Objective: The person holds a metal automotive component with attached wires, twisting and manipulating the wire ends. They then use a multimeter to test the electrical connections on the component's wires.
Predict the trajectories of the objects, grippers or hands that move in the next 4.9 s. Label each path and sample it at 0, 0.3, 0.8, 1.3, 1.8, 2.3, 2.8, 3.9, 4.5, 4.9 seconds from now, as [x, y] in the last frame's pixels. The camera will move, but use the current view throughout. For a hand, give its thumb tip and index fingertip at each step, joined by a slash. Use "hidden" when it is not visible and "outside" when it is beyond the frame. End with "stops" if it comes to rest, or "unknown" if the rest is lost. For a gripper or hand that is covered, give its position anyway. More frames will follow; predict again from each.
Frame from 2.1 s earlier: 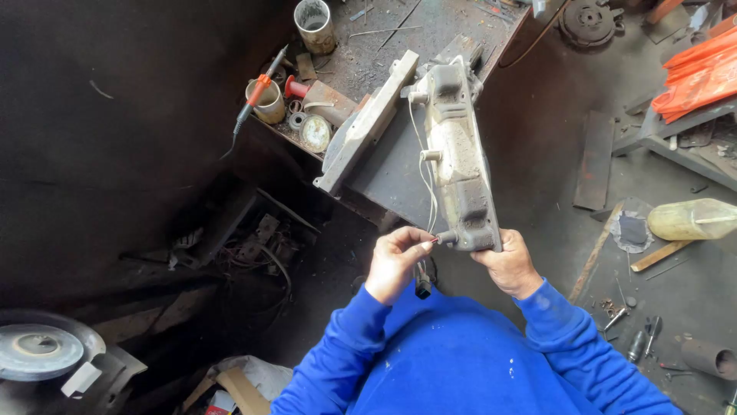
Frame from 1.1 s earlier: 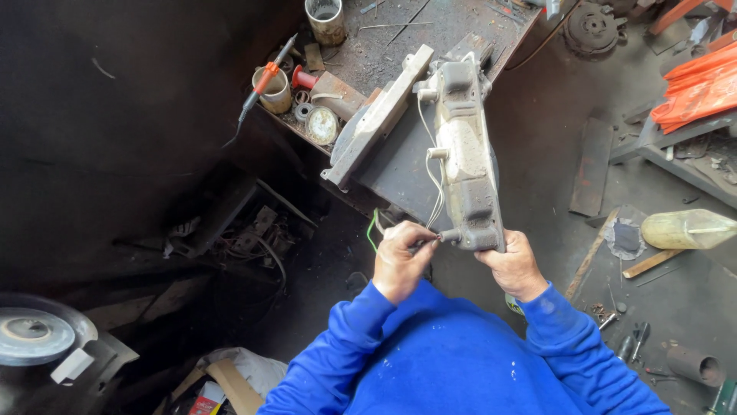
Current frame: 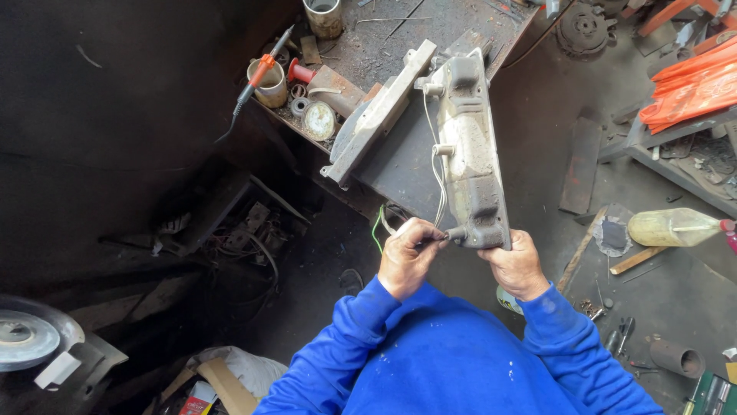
grey metal lamp housing: [470, 151] [469, 150] [470, 150] [468, 151] [466, 151] [467, 151] [467, 150] [466, 148] [449, 153] [443, 154]
wire harness with plug and green wire: [409, 228] [408, 228] [411, 233] [410, 237] [403, 235] [406, 235] [403, 247] [403, 234] [392, 236] [393, 228]
left hand: [446, 239]/[443, 239] [446, 239]/[441, 239] [447, 240]/[448, 233] [443, 244]/[442, 238] [440, 235]/[438, 236] [435, 245]/[432, 227] [428, 249]/[429, 240] [435, 234]/[432, 236] [437, 237]/[434, 223] [424, 238]/[429, 223]
right hand: [476, 256]/[473, 235] [476, 255]/[475, 234] [475, 256]/[474, 235] [474, 256]/[473, 239] [476, 254]/[470, 242] [474, 254]/[471, 237] [475, 254]/[472, 238] [471, 250]/[463, 241] [446, 248]/[448, 237] [460, 237]/[460, 243]

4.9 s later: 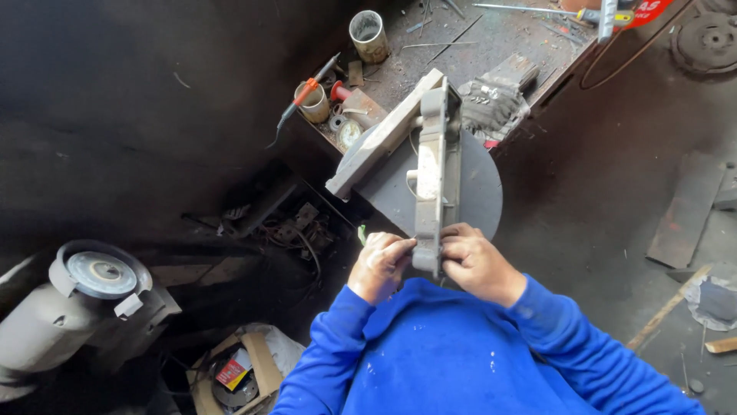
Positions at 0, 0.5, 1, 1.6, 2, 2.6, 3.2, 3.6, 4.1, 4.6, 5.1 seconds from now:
wire harness with plug and green wire: [380, 242] [378, 244] [381, 239] [391, 242] [395, 245] [393, 239] [395, 234] [395, 241] [390, 242] [394, 246] [389, 239]
left hand: [411, 256]/[414, 243] [407, 251]/[415, 240] [407, 248]/[413, 241] [418, 251]/[410, 241] [417, 250]/[409, 239] [422, 250]/[410, 240] [425, 249]/[410, 240] [415, 251]/[405, 241] [405, 255]/[402, 248] [398, 268]/[369, 258] [367, 270]/[365, 275]
right hand: [438, 261]/[438, 266] [436, 257]/[441, 255] [429, 258]/[436, 249] [428, 251]/[422, 252] [437, 259]/[434, 257] [444, 263]/[435, 259] [446, 257]/[437, 255] [449, 262]/[437, 255] [453, 265]/[434, 259] [455, 267]/[427, 257] [457, 264]/[445, 259]

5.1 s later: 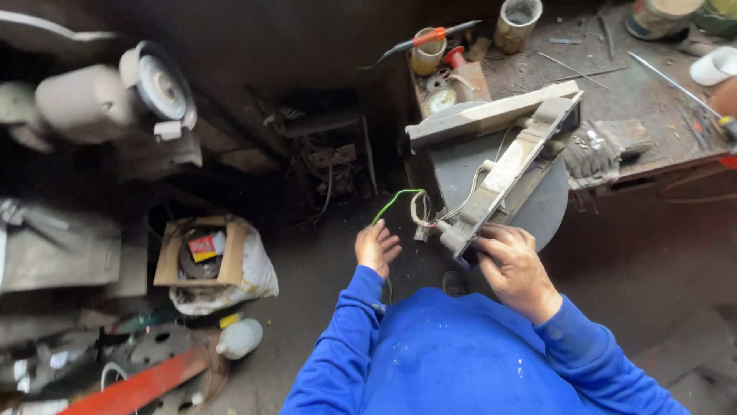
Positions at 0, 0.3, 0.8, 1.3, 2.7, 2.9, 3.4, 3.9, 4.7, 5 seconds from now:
grey metal lamp housing: [511, 173] [516, 177] [537, 184] [528, 176] [513, 169] stops
wire harness with plug and green wire: [417, 206] [420, 205] [388, 221] [390, 215] [403, 234] [402, 237] [397, 241] stops
left hand: [382, 219]/[375, 225] [421, 225]/[425, 224] [345, 257]/[349, 236] [357, 267]/[349, 238] [379, 229]/[383, 224] [374, 225]/[382, 234] [373, 235]/[377, 228] [374, 239]/[376, 245] [388, 237]/[383, 248] [384, 247]/[384, 251]
right hand: [478, 254]/[470, 244] [474, 254]/[470, 242] [492, 256]/[489, 237] [471, 230]/[473, 222] [397, 231]/[393, 228] [392, 236]/[388, 232] [391, 244]/[396, 236] [391, 249]/[397, 241] [396, 251]/[403, 226] [397, 253]/[402, 233]

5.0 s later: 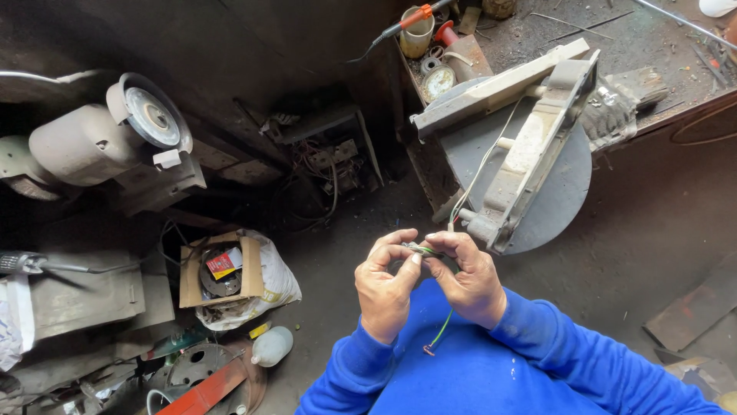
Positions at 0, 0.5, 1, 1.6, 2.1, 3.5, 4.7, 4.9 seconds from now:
wire harness with plug and green wire: [428, 250] [426, 250] [420, 251] [416, 246] [435, 241] [457, 216] [429, 199] [414, 200]
left hand: [416, 257]/[416, 262] [411, 260]/[415, 260] [407, 260]/[410, 257] [397, 249]/[400, 252] [421, 250]/[422, 252] [463, 200]/[458, 194] [430, 192]/[425, 190] [395, 181]/[397, 179]
right hand: [428, 259]/[431, 239] [428, 261]/[430, 240] [427, 259]/[424, 242] [441, 247]/[429, 238] [435, 247]/[435, 242] [456, 216]/[463, 221] [432, 210]/[431, 208] [419, 222]/[428, 205]

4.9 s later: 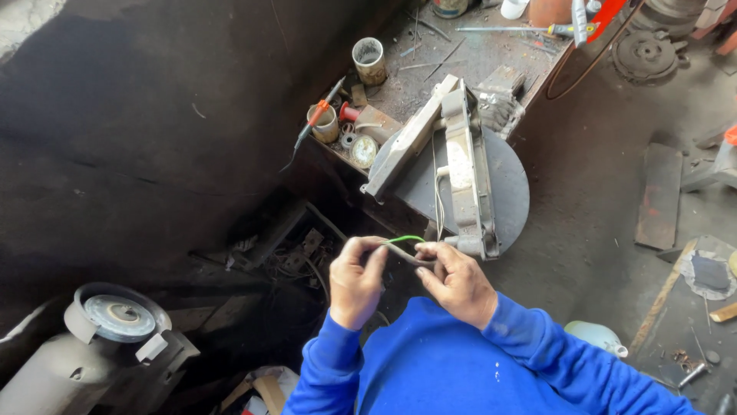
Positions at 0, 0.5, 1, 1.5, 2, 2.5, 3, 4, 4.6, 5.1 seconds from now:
wire harness with plug and green wire: [405, 255] [403, 265] [395, 273] [392, 277] [390, 274] [390, 278] [394, 278] [409, 277] [417, 277] [423, 276]
left hand: [382, 249]/[382, 246] [366, 263]/[364, 265] [374, 274]/[368, 277] [380, 281]/[374, 284] [381, 277]/[379, 284] [378, 282]/[366, 266] [397, 281]/[393, 279] [397, 282]/[395, 280] [401, 289]/[400, 282] [407, 292]/[404, 294]
right hand: [420, 270]/[418, 252] [485, 250]/[486, 247] [405, 291]/[404, 271] [395, 281]/[398, 275] [393, 276]/[396, 274] [395, 283]/[395, 275] [400, 281]/[400, 277] [431, 296]/[433, 296] [437, 265]/[428, 256] [431, 263]/[427, 262]

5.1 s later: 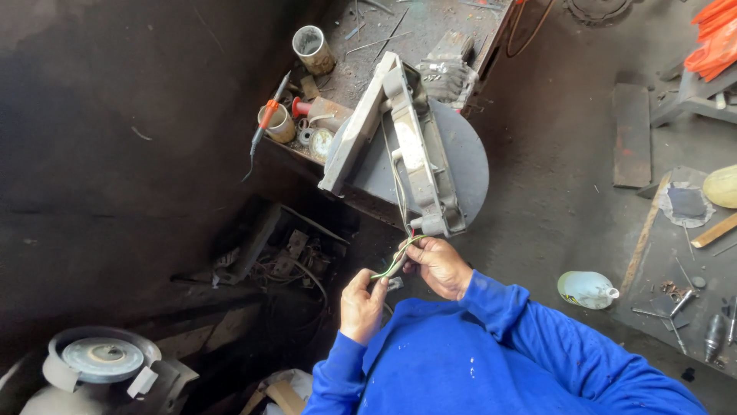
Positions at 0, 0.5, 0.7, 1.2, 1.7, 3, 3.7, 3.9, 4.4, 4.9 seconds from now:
left hand: [383, 280]/[382, 282] [404, 278]/[406, 281] [407, 277]/[407, 284] [400, 268]/[393, 274] [402, 266]/[398, 276] [406, 269]/[404, 267] [401, 265]/[398, 275] [404, 263]/[399, 280] [406, 253]/[413, 263] [405, 255]/[402, 267]
right hand: [403, 246]/[399, 246] [407, 248]/[400, 239] [409, 251]/[403, 240] [404, 242]/[408, 257] [404, 238]/[405, 240] [402, 239]/[403, 242] [393, 247]/[395, 251] [395, 248]/[399, 253] [396, 237]/[398, 244] [394, 232]/[400, 238]

